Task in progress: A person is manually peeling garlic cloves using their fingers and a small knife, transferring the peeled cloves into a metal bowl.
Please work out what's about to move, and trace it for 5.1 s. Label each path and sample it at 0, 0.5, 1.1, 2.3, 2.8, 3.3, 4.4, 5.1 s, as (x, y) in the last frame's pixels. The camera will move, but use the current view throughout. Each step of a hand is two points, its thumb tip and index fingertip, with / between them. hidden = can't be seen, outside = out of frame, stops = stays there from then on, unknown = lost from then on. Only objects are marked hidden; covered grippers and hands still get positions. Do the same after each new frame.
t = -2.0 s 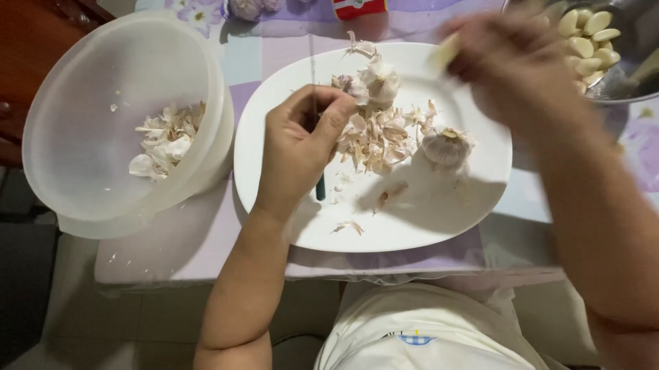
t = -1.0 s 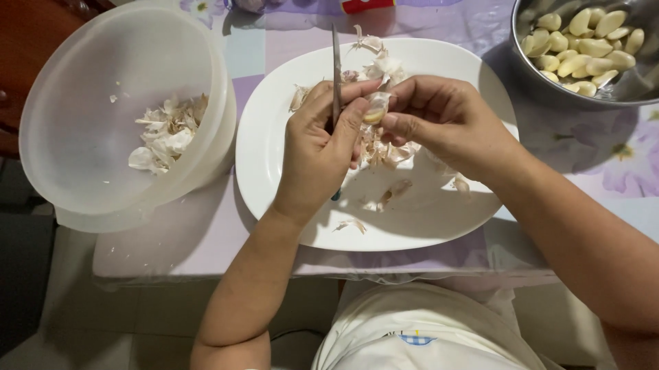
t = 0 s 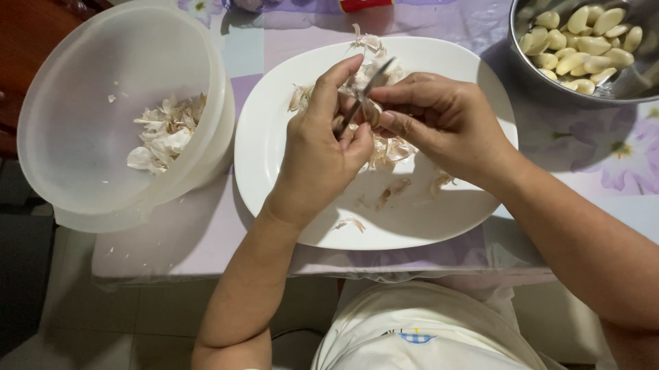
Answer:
small knife: (352, 111) (356, 110) (326, 102) (348, 112) (324, 107) (342, 114) (310, 107) (348, 114)
garlic clove: (372, 112) (374, 114) (374, 119) (376, 112) (376, 111) (382, 110) (401, 85) (381, 111)
left hand: (361, 127)/(361, 63) (357, 128)/(361, 69) (341, 111)/(348, 86) (352, 112)/(358, 110) (355, 117)/(358, 124) (369, 122)/(372, 132) (353, 108)/(347, 116) (366, 109)/(361, 105)
right hand: (384, 123)/(372, 94) (384, 119)/(372, 99) (387, 127)/(372, 105) (378, 123)/(371, 102) (386, 117)/(374, 87) (378, 127)/(377, 98) (416, 80)/(393, 72) (390, 112)/(381, 104)

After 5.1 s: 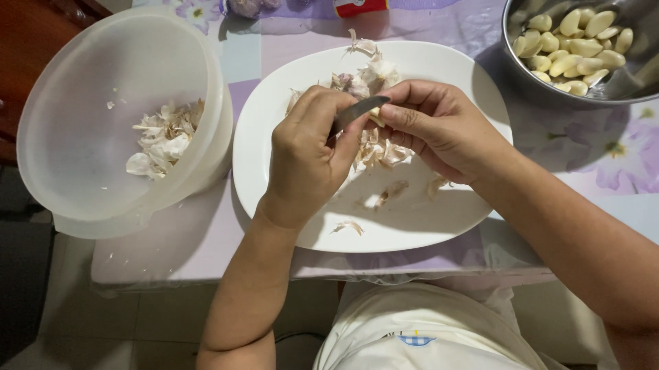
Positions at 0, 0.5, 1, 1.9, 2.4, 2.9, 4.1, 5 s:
small knife: (344, 117) (347, 119) (346, 111) (258, 103) (255, 94) hidden (323, 85) (399, 100)
whole garlic bulb: hidden hidden (446, 150) (446, 150) (446, 150) (446, 150) (446, 150) (432, 73)
handful of garlic skins: (381, 149) (381, 149) (381, 149) (346, 144) (362, 160) (326, 59) (174, 135) (174, 135)
left hand: (361, 112)/(356, 108) (361, 113)/(356, 119) (362, 124)/(360, 122) (290, 81)/(297, 75) (280, 79)/(285, 73) (290, 91)/(303, 81) (332, 91)/(333, 45) (386, 125)/(406, 82)
right hand: (385, 114)/(376, 107) (384, 113)/(379, 110) (560, 1)/(580, 20) (333, 166)/(345, 92) (350, 144)/(361, 141) outside/(337, 52) (427, 153)/(419, 127) (460, 72)/(423, 42)

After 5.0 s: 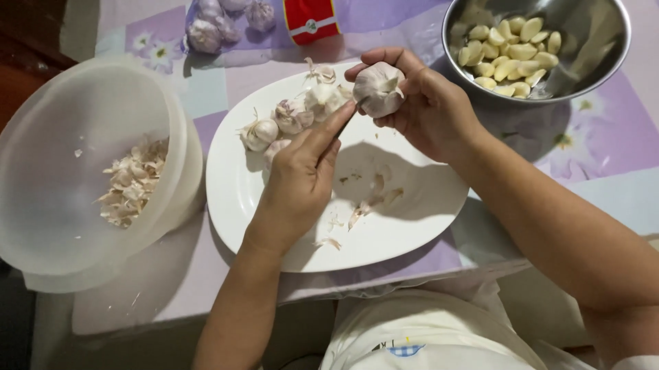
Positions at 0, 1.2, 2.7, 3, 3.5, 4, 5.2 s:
small knife: (347, 120) (340, 132) hidden hidden hidden hidden (327, 137)
whole garlic bulb: (379, 89) (373, 103) (366, 121) (366, 118) (363, 117) (369, 111) (365, 99)
left hand: (338, 145)/(350, 103) (331, 152)/(348, 116) (334, 155)/(355, 106) (344, 145)/(357, 97) (324, 134)/(336, 90) (282, 117)/(277, 71) (329, 150)/(341, 103)
right hand: (403, 86)/(365, 62) (376, 127)/(349, 84) (356, 149)/(336, 106) (352, 147)/(338, 100) (355, 152)/(352, 95) (363, 146)/(358, 94) (353, 132)/(357, 76)

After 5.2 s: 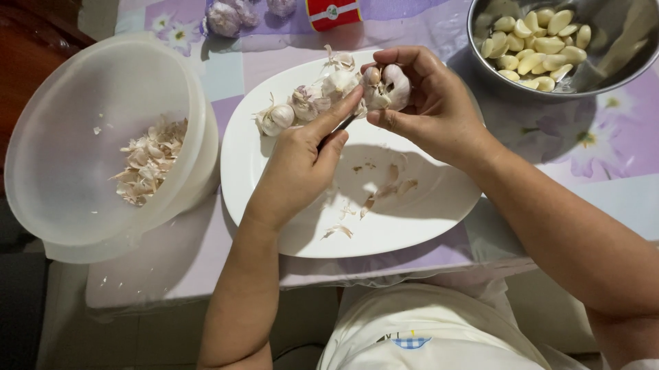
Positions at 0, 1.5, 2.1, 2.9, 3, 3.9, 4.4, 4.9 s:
whole garlic bulb: (385, 87) (378, 88) (378, 96) (369, 105) (371, 105) (381, 100) (379, 93) (379, 89)
left hand: (345, 137)/(361, 90) (343, 123)/(357, 73) (347, 129)/(359, 77) (315, 110)/(322, 64) (318, 111)/(328, 66) (316, 120)/(322, 75) (348, 134)/(360, 82) (344, 137)/(357, 82)
right hand: (371, 120)/(379, 63) (376, 111)/(387, 67) (368, 126)/(390, 74) (375, 141)/(382, 83) (384, 123)/(363, 75) (402, 92)/(368, 67) (389, 94)/(378, 63) (384, 101)/(379, 65)

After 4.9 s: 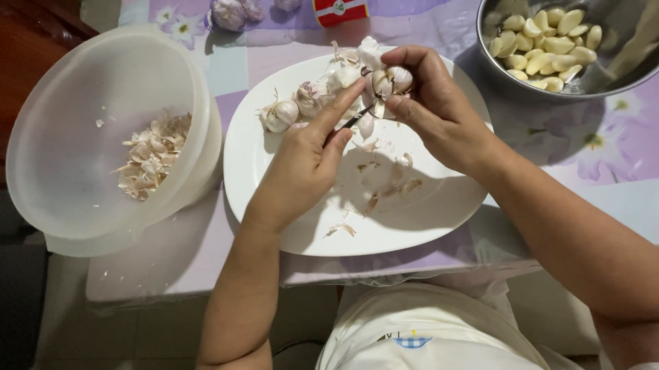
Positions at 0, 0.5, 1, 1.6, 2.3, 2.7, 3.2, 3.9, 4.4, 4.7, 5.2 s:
whole garlic bulb: (387, 86) (382, 92) (382, 94) (377, 112) (385, 90) (386, 90) (378, 93) (389, 91) (389, 83) (391, 84) (391, 92)
left hand: (351, 135)/(366, 79) (335, 130)/(365, 75) (352, 128)/(361, 74) (319, 125)/(336, 70) (350, 130)/(361, 78) (349, 130)/(363, 75) (347, 119)/(361, 70) (313, 115)/(316, 59) (352, 130)/(361, 73) (352, 132)/(365, 71) (342, 134)/(373, 79)
right hand: (392, 98)/(387, 62) (391, 93)/(384, 66) (387, 105)/(380, 67) (398, 134)/(382, 86) (391, 104)/(377, 58) (382, 107)/(383, 61) (389, 108)/(378, 63) (406, 112)/(394, 58) (387, 106)/(389, 56) (380, 113)/(398, 63) (373, 120)/(397, 69)

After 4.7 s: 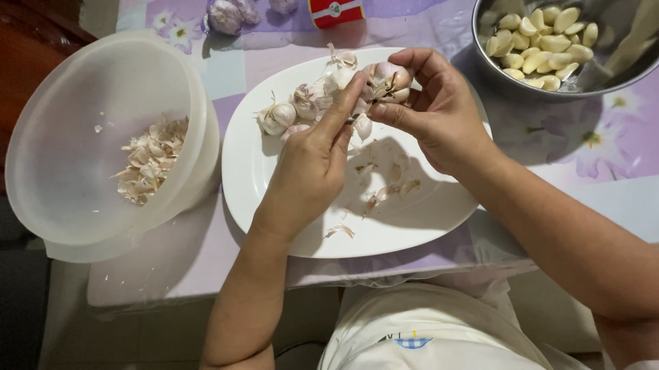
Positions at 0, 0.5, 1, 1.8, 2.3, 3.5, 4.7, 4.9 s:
whole garlic bulb: (387, 85) (387, 94) (380, 102) (377, 106) (393, 81) (369, 93) (382, 99) (379, 104)
left hand: (349, 134)/(361, 73) (340, 136)/(369, 81) (346, 121)/(361, 76) (326, 114)/(337, 68) (347, 163)/(348, 167) (336, 116)/(350, 87) (395, 110)/(393, 70) (374, 106)/(375, 86)
right hand: (377, 115)/(394, 64) (370, 122)/(394, 70) (371, 128)/(386, 80) (382, 134)/(377, 81) (410, 81)/(392, 50) (354, 133)/(357, 57) (401, 66)/(381, 83) (394, 76)/(366, 80)

